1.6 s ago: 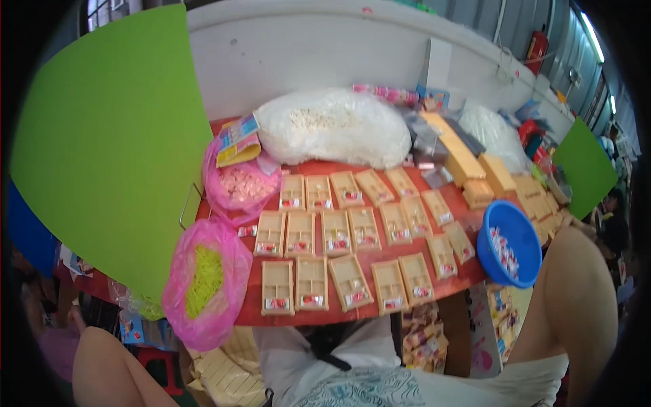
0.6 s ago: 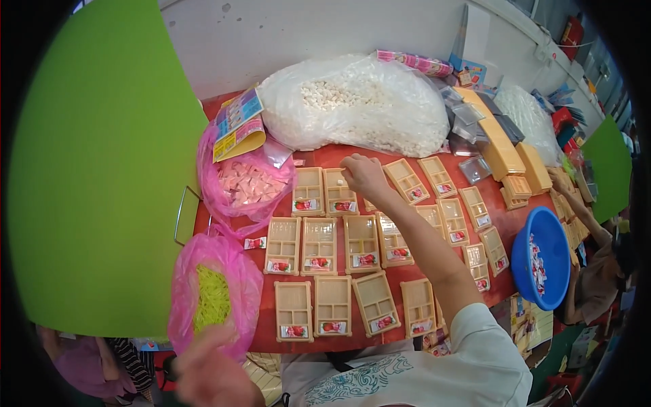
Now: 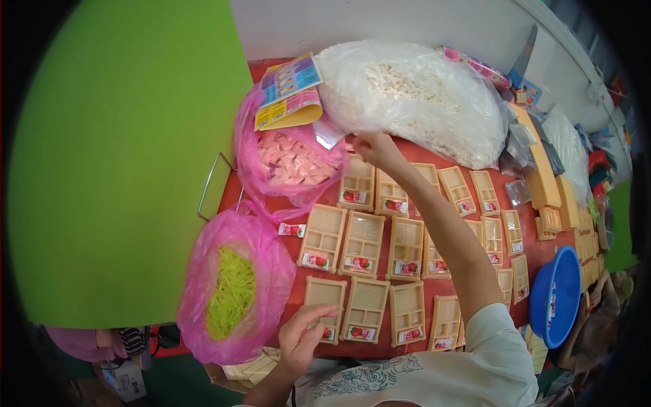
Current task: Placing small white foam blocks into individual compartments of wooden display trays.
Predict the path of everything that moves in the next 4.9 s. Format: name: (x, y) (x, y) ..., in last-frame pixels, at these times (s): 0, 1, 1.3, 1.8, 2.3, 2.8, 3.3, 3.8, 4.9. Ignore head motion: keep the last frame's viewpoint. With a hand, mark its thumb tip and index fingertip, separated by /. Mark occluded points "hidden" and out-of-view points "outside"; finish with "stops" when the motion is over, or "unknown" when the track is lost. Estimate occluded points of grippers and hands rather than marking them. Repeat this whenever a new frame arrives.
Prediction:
left hand: (318, 325)/(329, 307) (311, 329)/(320, 312) (297, 320)/(302, 302) (283, 308)/(286, 293) (279, 318)/(281, 303) (304, 340)/(306, 327) (294, 340)/(292, 324) (220, 296)/(221, 271) unknown
right hand: (359, 150)/(357, 148) (357, 199)/(356, 195) (347, 208)/(342, 200) (320, 259)/(312, 249) (325, 259)/(316, 249) (334, 322)/(320, 312) (342, 336)/(330, 325) (353, 361)/(346, 351) (384, 358)/(382, 346)

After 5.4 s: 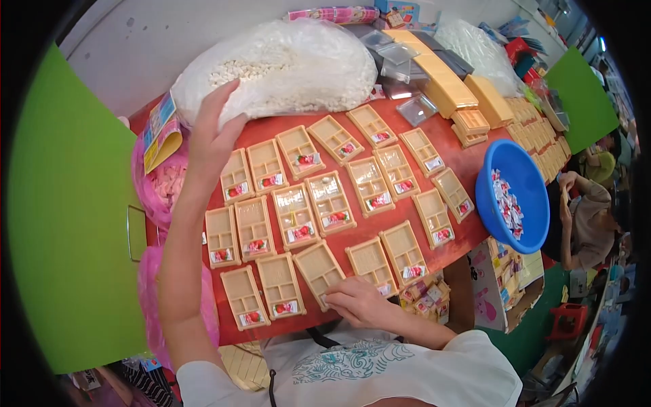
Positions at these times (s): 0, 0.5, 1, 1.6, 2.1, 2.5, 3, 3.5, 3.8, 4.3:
large handful of white foam blocks: hidden hidden hidden hidden hidden (256, 100) (259, 97) (262, 93) (251, 90) (218, 125)
left hand: (237, 117)/(229, 82) (271, 127)/(272, 117) (250, 107)/(251, 109) (261, 78)/(264, 80) (254, 85)/(261, 81) (246, 87)/(248, 84) (244, 78)/(258, 73) (251, 83)/(257, 81) (240, 81)/(244, 77) (199, 116)/(198, 126)
right hand: (332, 309)/(328, 302) (310, 164)/(303, 158) (277, 118)/(281, 116) (262, 86)/(265, 90) (257, 91)/(260, 83) (251, 86)/(253, 83) (248, 79)/(254, 80) (253, 68)/(259, 73) (280, 69)/(289, 73) (299, 126)/(298, 136)

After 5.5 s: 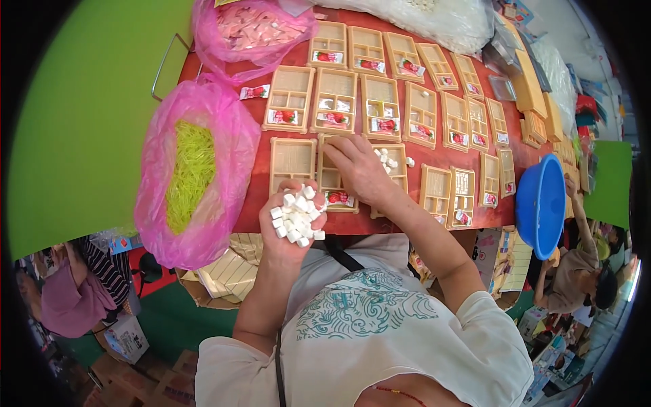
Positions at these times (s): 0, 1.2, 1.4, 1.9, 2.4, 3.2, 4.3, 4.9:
large handful of white foam blocks: (298, 216) (318, 222) (341, 209) (415, 172) (420, 169) (402, 148) (413, 77) (388, 64)
left hand: (280, 191)/(292, 185) (309, 198)/(321, 195) (332, 182)/(347, 180) (410, 156)/(419, 153) (427, 152)/(429, 147) (407, 125)/(410, 121) (421, 82)/(424, 78) (398, 68)/(399, 61)
right hand: (339, 163)/(326, 146) (371, 149)/(361, 129) (381, 155)/(377, 136) (428, 174)/(436, 161) (435, 170)/(438, 163) (442, 160)/(449, 152) (419, 133)/(419, 126) (419, 132)/(420, 127)

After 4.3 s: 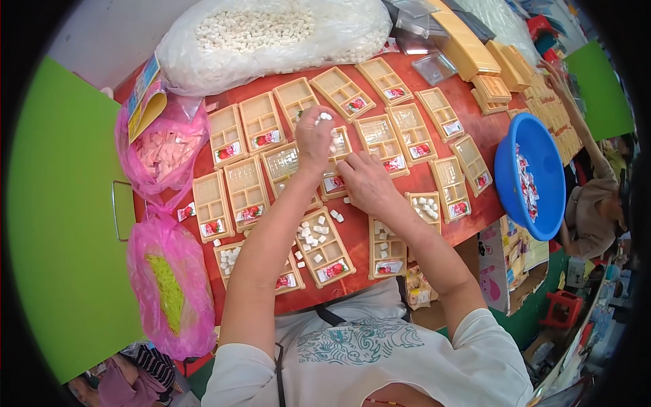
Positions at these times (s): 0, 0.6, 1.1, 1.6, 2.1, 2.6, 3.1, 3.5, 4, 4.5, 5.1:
large handful of white foam blocks: (323, 119) (285, 126) (285, 144) (246, 157) (228, 172) (220, 179) (214, 184) (218, 168) (239, 176) stops
left hand: (331, 121)/(332, 116) (295, 125)/(293, 117) (288, 148)/(292, 140) (253, 145)/(249, 136) (234, 159)/(231, 149) (224, 165)/(222, 156) (214, 168)/(216, 159) (222, 159)/(220, 150) (223, 154)/(230, 144) (228, 161)/(234, 156) (227, 189)/(226, 187)
right hand: (349, 178)/(345, 172) (350, 176)/(347, 171) (352, 175)/(349, 171) (337, 171)/(333, 166) (297, 173)/(288, 169) (301, 179)/(291, 176) (306, 191)/(303, 190) (309, 198)/(303, 194) (291, 160)/(288, 154) (257, 163)/(251, 157) (259, 163)/(257, 159)

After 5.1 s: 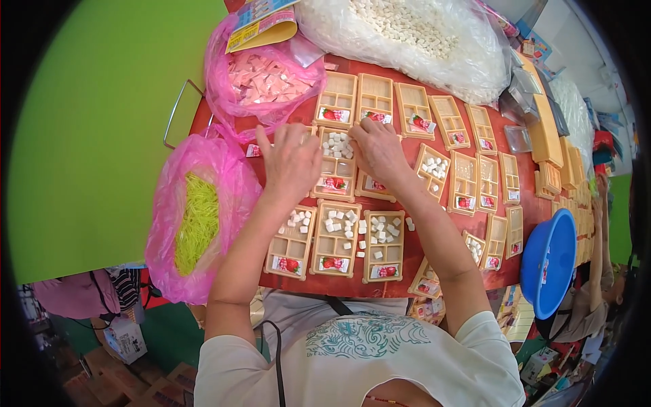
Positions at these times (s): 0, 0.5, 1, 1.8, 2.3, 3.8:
left hand: (315, 149)/(313, 146) (349, 147)/(353, 135) (349, 145)/(352, 134) (284, 228)/(285, 219) (312, 264)/(306, 239) (361, 233)/(363, 222)
right hand: (354, 141)/(354, 136) (390, 145)/(388, 136) (377, 144)/(377, 140) (315, 219)/(302, 213) (349, 227)/(340, 219) (386, 229)/(385, 220)

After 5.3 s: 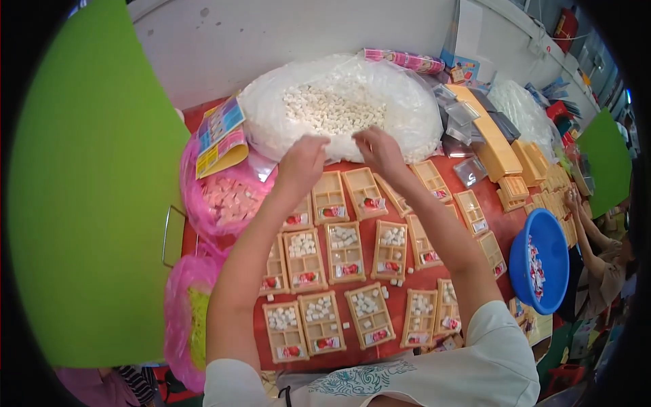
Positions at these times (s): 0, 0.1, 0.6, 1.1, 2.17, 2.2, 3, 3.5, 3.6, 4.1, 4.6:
handful of white foam blocks: hidden hidden hidden (307, 126) (283, 174) (285, 175) (317, 171) (326, 180) stops
handful of white foam blocks: hidden hidden hidden (362, 122) (362, 175) stops
left hand: (320, 152)/(326, 142) (330, 126)/(336, 117) (341, 132)/(343, 127) (311, 120)/(304, 111) (288, 179)/(286, 172) (290, 181)/(289, 174) (319, 174)/(320, 168) (308, 125)/(313, 118) (316, 116)/(321, 108) (339, 136)/(340, 133) (318, 124)/(322, 125)
right hand: (359, 142)/(355, 139) (357, 121)/(356, 117) (359, 129)/(356, 124) (352, 130)/(351, 129) (325, 177)/(325, 171) (322, 179)/(322, 174) (354, 167)/(353, 166) (350, 137)/(348, 130) (349, 139)/(346, 133) (381, 130)/(375, 129) (388, 185)/(383, 177)

